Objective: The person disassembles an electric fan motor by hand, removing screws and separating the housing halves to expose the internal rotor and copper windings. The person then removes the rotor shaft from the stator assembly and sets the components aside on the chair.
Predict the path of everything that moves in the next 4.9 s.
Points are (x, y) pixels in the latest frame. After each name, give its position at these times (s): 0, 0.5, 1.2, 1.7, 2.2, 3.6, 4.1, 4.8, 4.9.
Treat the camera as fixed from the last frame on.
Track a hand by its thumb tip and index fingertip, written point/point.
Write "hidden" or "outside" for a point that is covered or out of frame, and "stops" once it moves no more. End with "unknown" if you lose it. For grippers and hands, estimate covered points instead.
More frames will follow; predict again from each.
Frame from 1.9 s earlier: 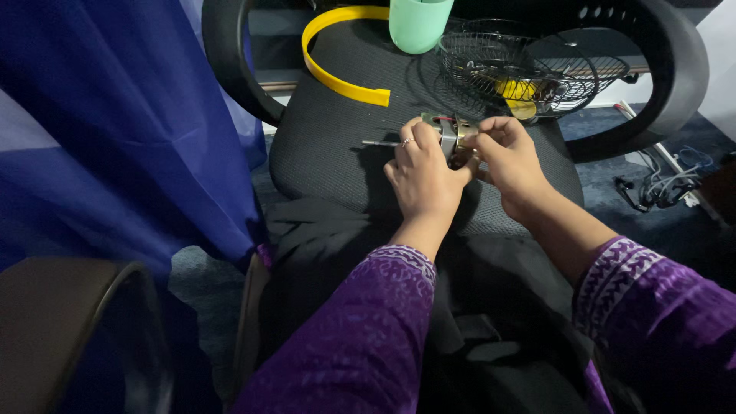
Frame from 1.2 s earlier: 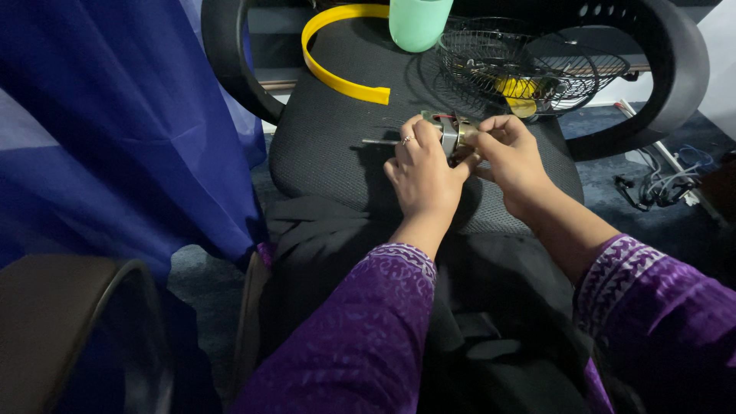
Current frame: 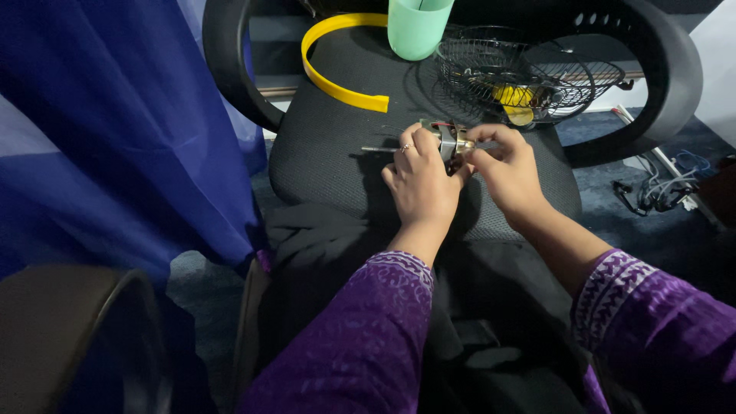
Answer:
silver screw: (474, 146) (466, 145) (464, 144) (465, 144) (485, 139) (513, 156) (512, 156) hidden hidden
left hand: (469, 167)/(426, 135) (469, 167)/(426, 133) (462, 170)/(426, 131) (467, 168)/(427, 134) (469, 169)/(427, 136) (470, 169)/(427, 138) (473, 171)/(430, 142) (445, 160)/(425, 139) (434, 150)/(425, 136)
right hand: (469, 155)/(468, 139) (473, 147)/(472, 146) (469, 146)/(475, 142) (472, 145)/(472, 142) (491, 137)/(491, 136) (521, 163)/(530, 160) (511, 167)/(520, 164) (468, 141)/(465, 131) (464, 142)/(464, 133)

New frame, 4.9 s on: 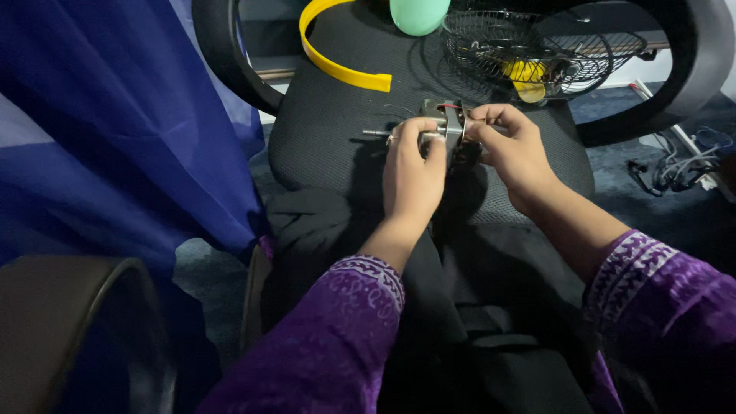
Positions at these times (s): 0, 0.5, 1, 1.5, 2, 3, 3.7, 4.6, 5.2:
metal fan motor: (451, 131) (449, 135) (450, 138) (451, 133) (452, 130) (454, 129) (454, 129) (464, 142) (462, 138)
silver screw: hidden (456, 130) (455, 132) (481, 124) (501, 128) (525, 138) (523, 140) hidden hidden
left hand: (440, 136)/(431, 121) (441, 137)/(431, 125) (436, 135)/(431, 125) (481, 124)/(469, 120) (480, 148)/(472, 120) (477, 157)/(476, 125) (477, 156)/(474, 125) (448, 163)/(465, 134) (444, 157)/(465, 132)
right hand: (473, 127)/(473, 117) (468, 136)/(473, 121) (471, 134)/(476, 121) (480, 137)/(483, 116) (510, 137)/(508, 130) (528, 147)/(538, 130) (525, 151)/(534, 149) (474, 122)/(463, 118) (475, 121)/(462, 117)

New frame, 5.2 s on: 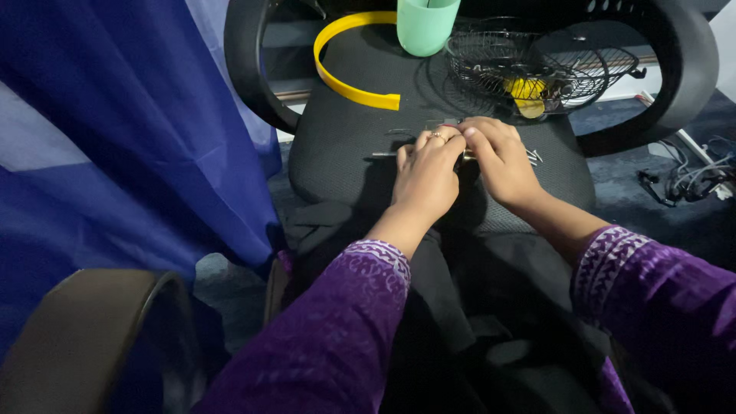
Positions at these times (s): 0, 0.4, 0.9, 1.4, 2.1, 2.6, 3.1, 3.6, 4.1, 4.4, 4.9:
left hand: (445, 168)/(464, 144) (446, 166)/(469, 143) (447, 168)/(455, 108) (455, 183)/(425, 116) (450, 148)/(435, 118) (438, 144)/(431, 134) (454, 165)/(441, 139) (445, 166)/(435, 142) (444, 166)/(435, 143) (479, 176)/(444, 145) (462, 166)/(432, 121)
right hand: (473, 133)/(461, 130) (475, 134)/(464, 131) (490, 148)/(495, 98) (475, 166)/(491, 113) (479, 157)/(471, 128) (465, 142)/(466, 124) (467, 137)/(457, 127) (466, 152)/(465, 117) (465, 161)/(468, 125) (468, 152)/(477, 113) (472, 146)/(478, 117)

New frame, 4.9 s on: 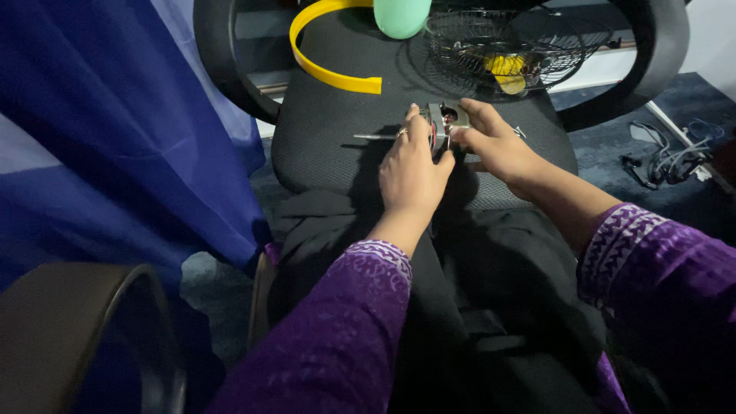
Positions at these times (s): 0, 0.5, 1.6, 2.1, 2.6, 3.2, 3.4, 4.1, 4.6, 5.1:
silver screw: hidden hidden hidden hidden (449, 118) (450, 116) (451, 118) (451, 118) (451, 119) (472, 114)
left hand: (449, 156)/(416, 111) (443, 160)/(414, 118) (443, 157)/(416, 129) (444, 144)/(412, 109) (447, 128)/(415, 108) (446, 130)/(418, 111) (446, 132)/(418, 111) stops
right hand: (458, 135)/(463, 105) (452, 148)/(461, 107) (451, 155)/(460, 107) (449, 137)/(452, 106) (451, 134)/(454, 112) (450, 128)/(453, 107) (450, 129)/(456, 110) (451, 127)/(458, 116) (451, 129)/(454, 115) (479, 122)/(481, 112)

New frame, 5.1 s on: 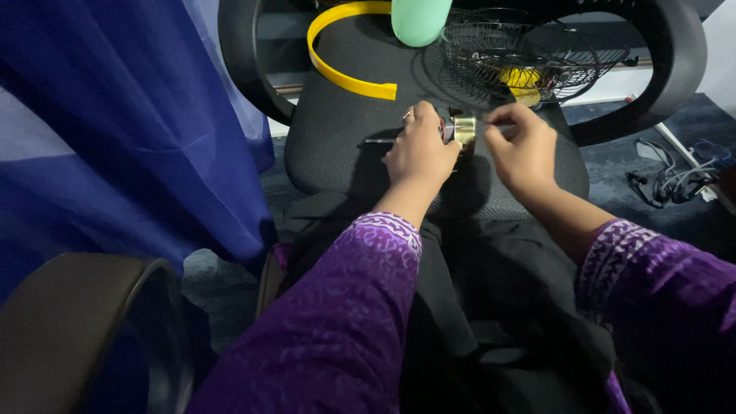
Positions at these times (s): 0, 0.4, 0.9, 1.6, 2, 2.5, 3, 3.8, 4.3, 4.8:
metal fan motor: (446, 136) (446, 140) (448, 138) (441, 138) (444, 126) (430, 108) (431, 113) (430, 124) (429, 137) (429, 139)
silver screw: (484, 122) (525, 145) (527, 144) hidden hidden hidden hidden hidden hidden hidden
left hand: (456, 144)/(431, 120) (456, 142)/(430, 124) (459, 145)/(432, 125) (449, 141)/(426, 126) (437, 113)/(418, 109) (414, 85)/(402, 93) (418, 93)/(407, 97) (423, 114)/(404, 110) (439, 143)/(413, 116) (428, 165)/(415, 135)
right hand: (491, 130)/(493, 121) (529, 154)/(536, 144) (528, 149)/(537, 136) (490, 152)/(493, 133) (485, 153)/(485, 132) (476, 151)/(478, 130) (461, 152)/(465, 141) (538, 157)/(547, 148) (477, 140)/(488, 108) (452, 156)/(449, 117)

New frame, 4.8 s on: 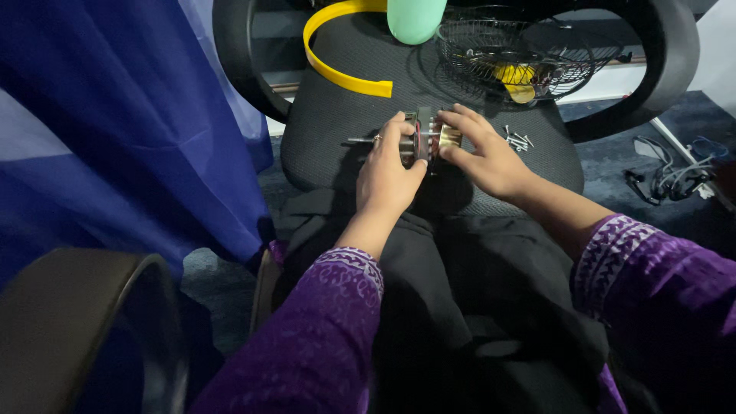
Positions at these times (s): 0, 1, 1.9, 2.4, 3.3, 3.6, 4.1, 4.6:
silver screw: hidden (415, 136) (447, 135) (463, 112) (525, 137) (526, 140) hidden hidden
left hand: (422, 164)/(409, 133) (416, 142)/(416, 132) (435, 137)/(431, 134) (442, 155)/(427, 109) (441, 159)/(434, 124) (442, 159)/(435, 123) (433, 162)/(388, 113) (423, 194)/(393, 135)
right hand: (447, 155)/(444, 116) (437, 162)/(447, 118) (445, 148)/(433, 136) (478, 114)/(467, 116) (532, 141)/(532, 136) (532, 145)/(530, 140) (470, 162)/(478, 133) (443, 166)/(460, 121)

